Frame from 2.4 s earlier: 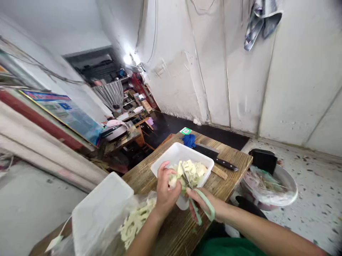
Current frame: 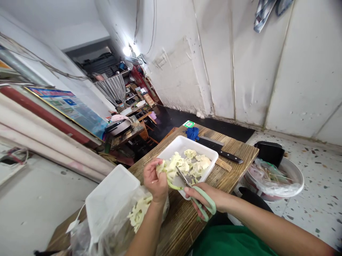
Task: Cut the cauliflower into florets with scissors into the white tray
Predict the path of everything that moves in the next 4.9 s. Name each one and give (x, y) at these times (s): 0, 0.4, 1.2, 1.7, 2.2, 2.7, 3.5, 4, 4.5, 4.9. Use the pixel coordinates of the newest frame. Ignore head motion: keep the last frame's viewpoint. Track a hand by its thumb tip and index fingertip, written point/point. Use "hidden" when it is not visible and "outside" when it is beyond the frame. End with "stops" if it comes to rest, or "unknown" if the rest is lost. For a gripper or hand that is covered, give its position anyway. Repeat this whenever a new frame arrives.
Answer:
green-handled scissors: (194, 193) (197, 195) (197, 195) (194, 193) (195, 190) (200, 186) (283, 184) (235, 179) (205, 182) (196, 179)
small cauliflower piece with green stalk: (171, 170) (174, 170) (169, 164) (173, 167) (177, 169) (168, 163) (254, 173) (192, 166) (184, 167) (180, 170)
left hand: (163, 170)/(157, 163) (168, 173)/(163, 165) (158, 166)/(154, 160) (162, 168)/(158, 162) (167, 170)/(163, 162) (162, 167)/(160, 161) (223, 179)/(217, 166) (191, 168)/(189, 166) (182, 171)/(179, 166) (178, 171)/(173, 168)
right hand: (183, 188)/(192, 205) (182, 192)/(193, 203) (184, 196)/(194, 203) (182, 194)/(193, 200) (183, 189)/(195, 194) (189, 178)/(192, 189) (265, 179)/(265, 178) (221, 175)/(220, 175) (194, 186)/(205, 185) (182, 182)/(196, 188)

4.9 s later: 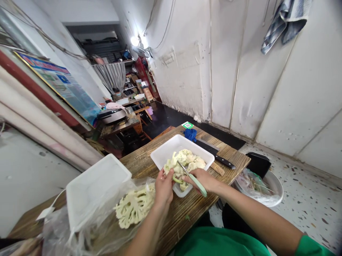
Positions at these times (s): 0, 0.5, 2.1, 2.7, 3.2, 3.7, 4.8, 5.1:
green-handled scissors: (192, 178) (195, 179) (284, 205) (237, 197) (185, 188) (153, 195) (154, 194) (160, 191)
small cauliflower piece with green stalk: (176, 167) (178, 168) (274, 193) hidden hidden hidden hidden hidden
large cauliflower chunk: (134, 206) (134, 206) (134, 206) (142, 202) (147, 200) (149, 219) (141, 218) (128, 222)
clear plastic bag: (122, 213) (122, 213) (122, 213) (122, 213) (122, 213) (118, 230) (100, 245) (94, 255)
left hand: (174, 168)/(170, 164) (175, 168)/(172, 166) (178, 205)/(180, 200) (131, 204)/(136, 192) (141, 207)/(141, 192) (133, 221)/(140, 210) (122, 237)/(127, 218) (117, 239)/(116, 233)
right hand: (179, 179)/(191, 186) (183, 182)/(196, 190) (278, 190)/(286, 199) unknown

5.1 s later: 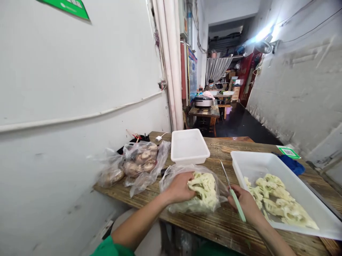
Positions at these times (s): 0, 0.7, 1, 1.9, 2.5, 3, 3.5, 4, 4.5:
green-handled scissors: (232, 193) (232, 195) (227, 187) (213, 167) (208, 167) (212, 186) (224, 189) (211, 203) (224, 189)
large cauliflower chunk: (204, 188) (196, 182) (199, 192) (196, 193) hidden hidden (196, 165) (183, 147) (163, 133)
clear plastic bag: (191, 189) (192, 181) (193, 189) (193, 188) (194, 183) (194, 178) (214, 178) (202, 172) (194, 179)
left hand: (196, 192)/(197, 187) (187, 181)/(192, 174) (190, 193)/(196, 182) (187, 192)/(193, 187) unknown
right hand: (230, 198)/(227, 191) (233, 201)/(231, 191) (230, 192)/(229, 186) (215, 174)/(212, 165) (214, 175)/(213, 170) (209, 184)/(209, 182) (216, 191)/(221, 182) (212, 208)/(210, 196) (224, 193)/(224, 189)

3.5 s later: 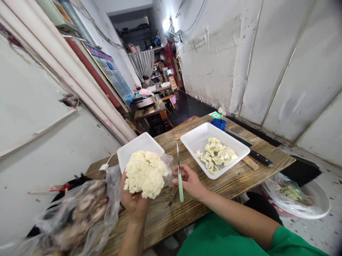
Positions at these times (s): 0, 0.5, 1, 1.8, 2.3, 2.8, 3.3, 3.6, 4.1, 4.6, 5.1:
green-handled scissors: (180, 176) (179, 193) (188, 171) (216, 172) (227, 163) (224, 163) (224, 168) (227, 169) (227, 167) (230, 174) (231, 169)
large cauliflower chunk: (145, 174) (120, 166) (83, 167) (189, 136) (205, 135) (202, 139) (197, 137) (195, 137) (201, 139) (201, 137) (196, 132)
clear plastic bag: (167, 173) (159, 174) (160, 182) stops
left hand: (154, 181)/(138, 167) (125, 170)/(117, 169) (82, 168)/(93, 159) (186, 136)/(184, 134) (202, 137)/(201, 137) (201, 142)/(200, 141) (196, 139)/(196, 140) (195, 140)/(195, 141) (202, 141)/(200, 142) (200, 138)/(198, 140) (199, 136)/(194, 138)
right hand: (172, 183)/(176, 171) (181, 196)/(176, 187) (189, 173)/(189, 170) (211, 167)/(211, 176) (216, 161)/(220, 168) (214, 160)/(218, 167) (217, 161)/(215, 170) (218, 163)/(218, 172) (215, 162)/(220, 169) (223, 166)/(220, 175) (225, 157)/(221, 169)

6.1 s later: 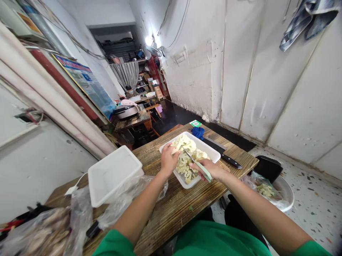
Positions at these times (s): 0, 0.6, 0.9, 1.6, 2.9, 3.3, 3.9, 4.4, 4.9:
green-handled scissors: (198, 166) (200, 167) (202, 170) (197, 168) (201, 182) (202, 178) (190, 164) stops
large cauliflower chunk: (182, 146) (184, 145) (177, 143) (180, 147) (177, 148) (178, 148) (178, 140) stops
left hand: (179, 151)/(177, 149) (182, 152)/(181, 149) (177, 151)/(180, 149) (180, 156)/(183, 156) (175, 151)/(173, 147) (174, 150)/(173, 148) (173, 145)/(171, 142) stops
right hand: (187, 165)/(198, 172) (188, 168)/(200, 172) (192, 167)/(195, 173) (185, 162)/(190, 170) (196, 171)/(193, 185) (197, 169)/(195, 181) (181, 159)/(185, 166) (180, 156)/(184, 164) (177, 157)/(185, 164)

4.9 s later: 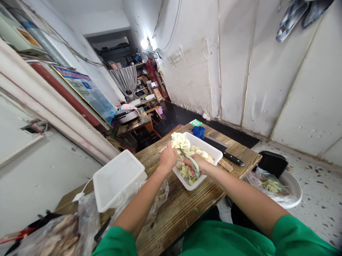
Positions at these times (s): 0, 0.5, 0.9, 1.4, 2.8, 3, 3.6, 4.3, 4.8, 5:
large cauliflower chunk: (180, 142) (177, 145) (178, 144) (178, 144) (176, 143) (177, 143) (164, 141) (174, 145) (171, 148) (172, 148)
left hand: (173, 149)/(172, 145) (174, 151)/(169, 144) (174, 152)/(173, 148) (174, 152)/(174, 147) (171, 155)/(171, 149) (172, 156)/(174, 151) (158, 148)/(155, 146) (168, 149)/(165, 149) (165, 150)/(164, 151) (166, 151)/(165, 152)
right hand: (178, 159)/(186, 165) (182, 159)/(188, 167) (184, 159)/(186, 169) (183, 161)/(189, 167) (180, 157)/(185, 165) (179, 160)/(187, 166) (185, 157)/(187, 168) (173, 161)/(180, 169) (181, 165)/(187, 175) (177, 169)/(188, 176)

